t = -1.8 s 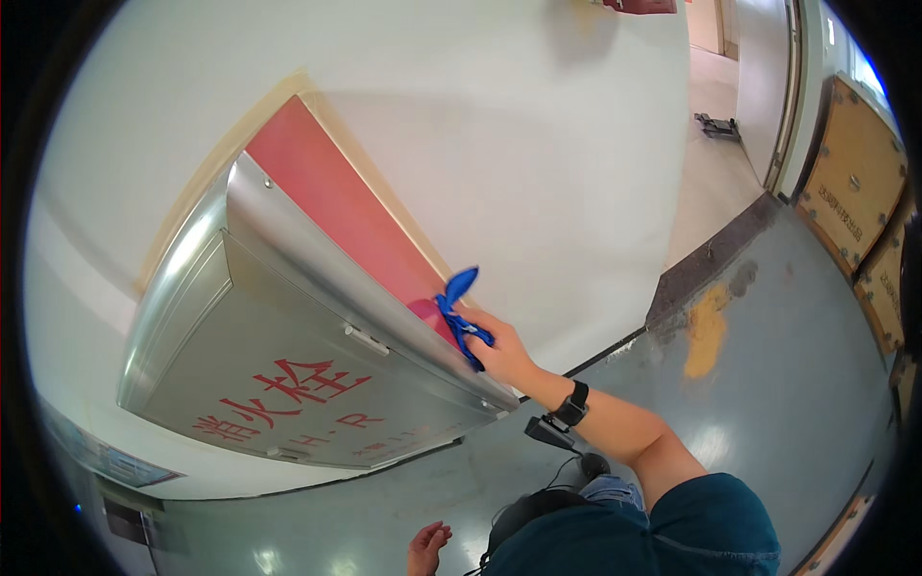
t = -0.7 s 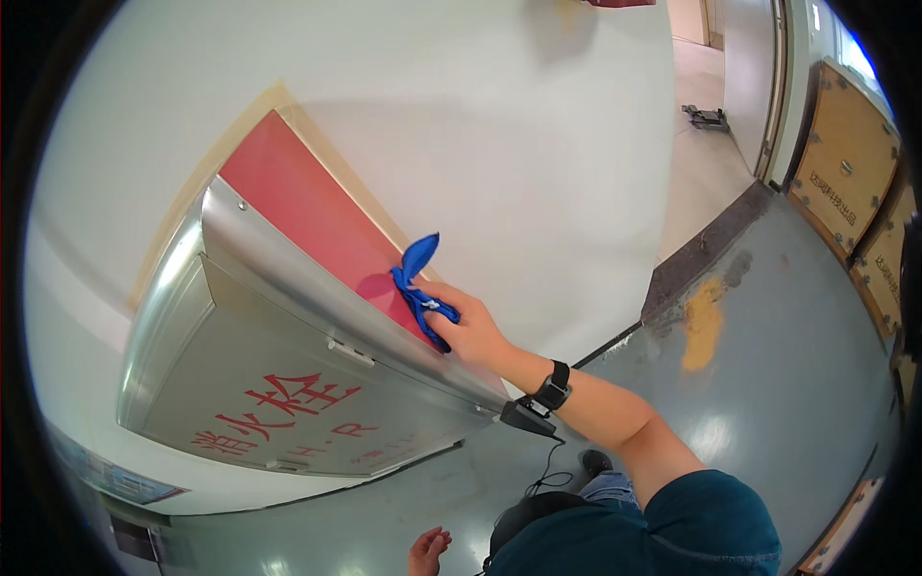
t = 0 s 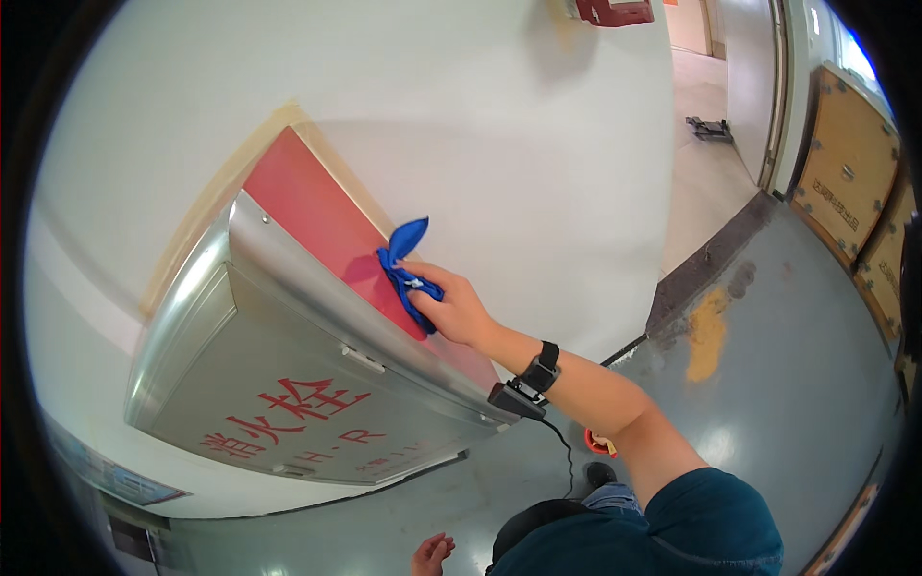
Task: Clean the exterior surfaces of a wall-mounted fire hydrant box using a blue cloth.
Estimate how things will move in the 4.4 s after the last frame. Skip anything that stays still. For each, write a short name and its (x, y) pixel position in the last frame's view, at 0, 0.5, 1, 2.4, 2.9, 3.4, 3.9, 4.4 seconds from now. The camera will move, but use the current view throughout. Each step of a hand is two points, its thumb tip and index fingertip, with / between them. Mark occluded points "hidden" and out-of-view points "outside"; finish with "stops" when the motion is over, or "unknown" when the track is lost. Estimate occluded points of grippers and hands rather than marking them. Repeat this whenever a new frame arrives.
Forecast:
blue cleaning cloth: (408, 276) (458, 326) (472, 341) (532, 459) (501, 488) (544, 434) hidden hidden
left hand: (444, 542)/(445, 535) (445, 545)/(445, 536) (446, 543)/(447, 535) (529, 476)/(526, 458) (516, 500)/(515, 483) (540, 483)/(534, 464) (560, 472)/(552, 452) (561, 464)/(555, 443)
right hand: (414, 293)/(402, 266) (461, 337)/(455, 321) (474, 351)/(471, 336) (554, 483)/(532, 451) (531, 523)/(505, 491) (515, 501)/(495, 488) (465, 561)/(458, 556) (520, 512)/(507, 510)

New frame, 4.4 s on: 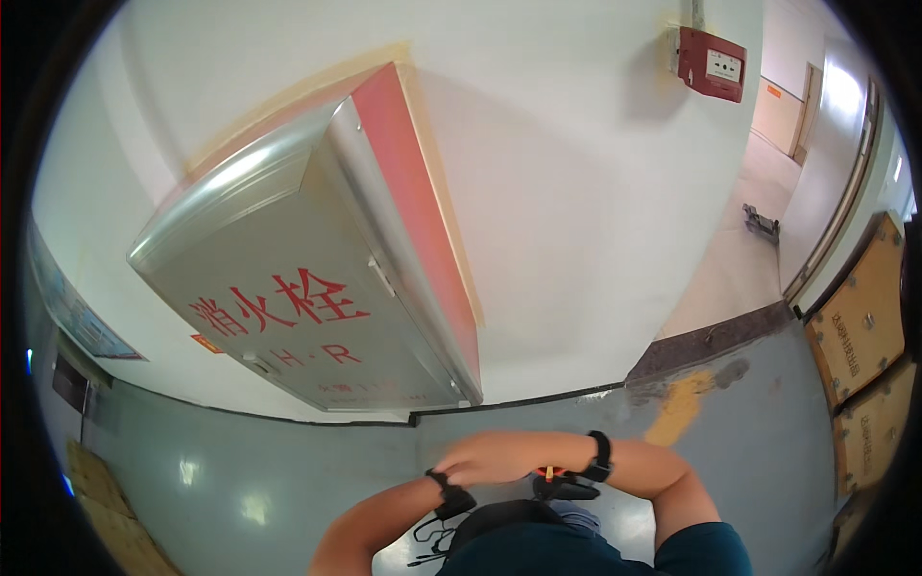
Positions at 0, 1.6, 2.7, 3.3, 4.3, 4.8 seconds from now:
blue cleaning cloth: hidden (483, 223) (380, 223) (207, 216) (162, 287) (207, 324)
left hand: (504, 458)/(507, 437) (434, 480)/(435, 466) (402, 483)/(403, 471) (385, 488)/(387, 477) (355, 521)/(357, 511) (358, 524)/(359, 515)
right hand: (454, 480)/(442, 474) (479, 211)/(475, 182) (398, 250)/(366, 234) (236, 233)/(200, 228) (182, 302)/(168, 302) (226, 340)/(213, 340)

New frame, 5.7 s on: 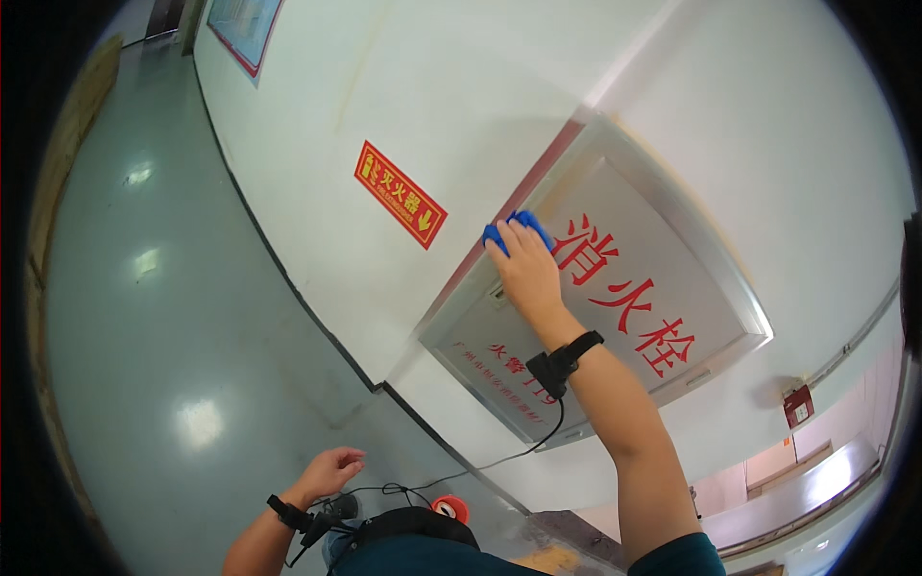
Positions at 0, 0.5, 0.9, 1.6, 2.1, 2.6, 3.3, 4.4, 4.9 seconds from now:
blue cleaning cloth: (517, 232) (452, 302) (438, 344) (524, 424) (602, 424) (651, 396) (687, 362) (661, 360) (575, 415)
left hand: (359, 466)/(363, 457) (338, 477)/(341, 469) (325, 492)/(328, 484) (393, 465)/(395, 456) (412, 459)/(415, 450) (412, 458)/(414, 449) (427, 463)/(417, 452) (412, 466)/(401, 454) (426, 466)/(413, 452)
right hand: (501, 259)/(496, 242) (439, 328)/(437, 314) (430, 367)/(429, 356) (516, 443)/(514, 431) (590, 444)/(589, 433) (633, 408)/(657, 399) (690, 369)/(692, 354) (663, 363)/(666, 354) (583, 411)/(582, 407)

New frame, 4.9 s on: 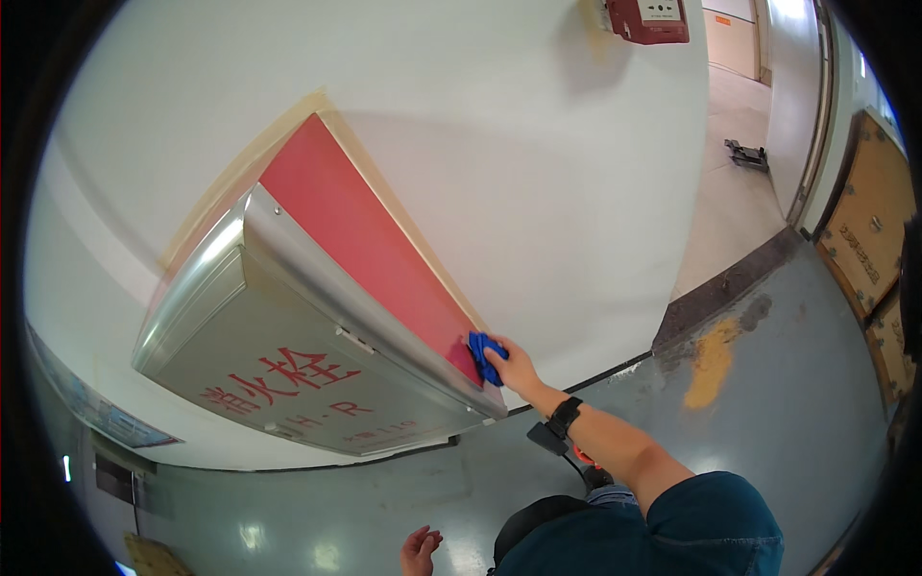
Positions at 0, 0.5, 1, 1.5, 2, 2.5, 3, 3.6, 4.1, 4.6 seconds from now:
blue cleaning cloth: (487, 357) (484, 353) (499, 349) (506, 397) (509, 408) (509, 393) (495, 369) (423, 297) (453, 319) (397, 256)
left hand: (431, 537)/(428, 528) (434, 556)/(431, 548) (430, 559)/(426, 551) (433, 559)/(431, 550) (436, 563)/(434, 553) (440, 562)/(438, 553) (439, 563)/(436, 554) (437, 561)/(433, 553) (435, 550)/(431, 541) (440, 541)/(438, 533)
right hand: (484, 350)/(488, 337) (481, 352)/(483, 340) (499, 345)/(503, 341) (507, 388)/(504, 389) (510, 393)/(504, 395) (511, 381)/(511, 379) (495, 364)/(497, 357) (426, 302)/(425, 277) (455, 314)/(454, 303) (395, 259)/(394, 213)

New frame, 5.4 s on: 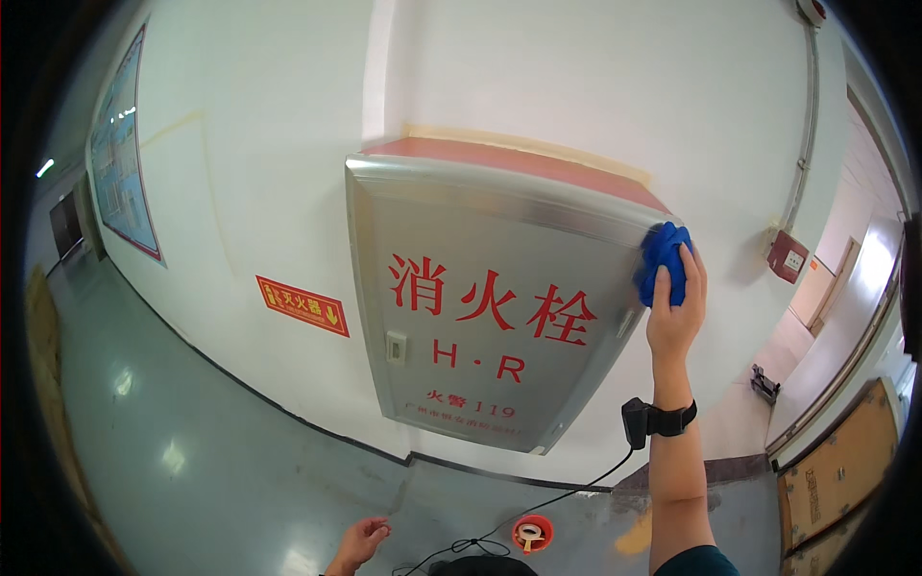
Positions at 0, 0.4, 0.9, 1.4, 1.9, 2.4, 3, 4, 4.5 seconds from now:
blue cleaning cloth: (664, 262) (662, 303) (618, 303) (517, 248) (393, 244) (382, 293) (399, 391) (428, 381) (426, 385)
left hand: (385, 530)/(387, 523) (391, 529)/(390, 523) (387, 512)/(389, 505) (336, 486)/(342, 479) (312, 478)/(317, 472) (321, 472)/(325, 466) (315, 493)/(319, 486) stops
right hand: (665, 274)/(681, 251) (655, 311)/(671, 291) (611, 324)/(602, 306) (516, 279)/(502, 254) (392, 274)/(372, 256) (372, 327)/(358, 309) (397, 415)/(387, 402) (428, 407)/(414, 395) (426, 411)/(412, 400)

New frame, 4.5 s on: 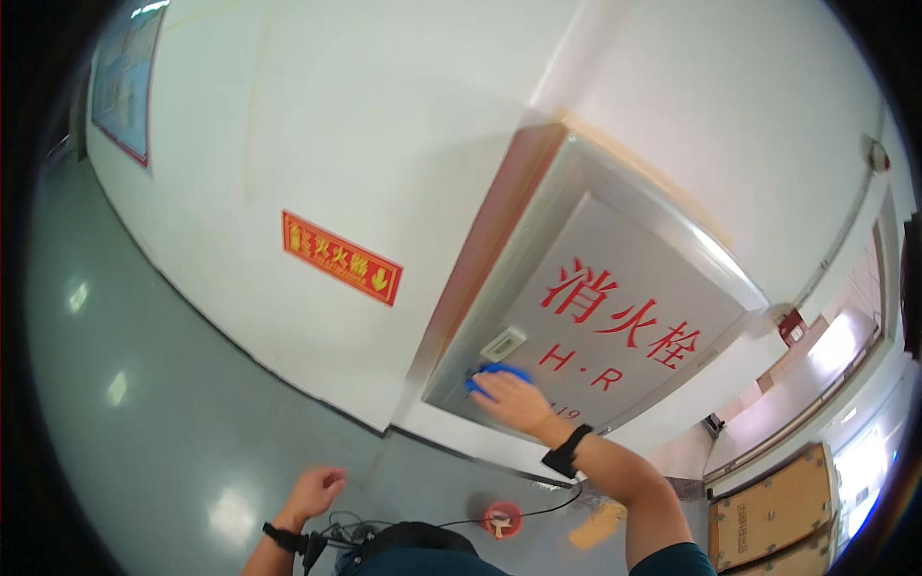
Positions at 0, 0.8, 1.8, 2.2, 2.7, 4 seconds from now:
blue cleaning cloth: (496, 377) (518, 417) (735, 301) (731, 296) (682, 248) (668, 234)
left hand: (345, 483)/(345, 475) (369, 477)/(361, 467) (416, 469)/(409, 457) (385, 467)/(386, 458) (392, 473)/(393, 462) (375, 487)/(374, 477)
right hand: (491, 405)/(478, 392) (510, 438)/(504, 430) (721, 324)/(730, 305) (720, 308)/(733, 291) (667, 276)/(671, 253) (662, 253)/(666, 226)

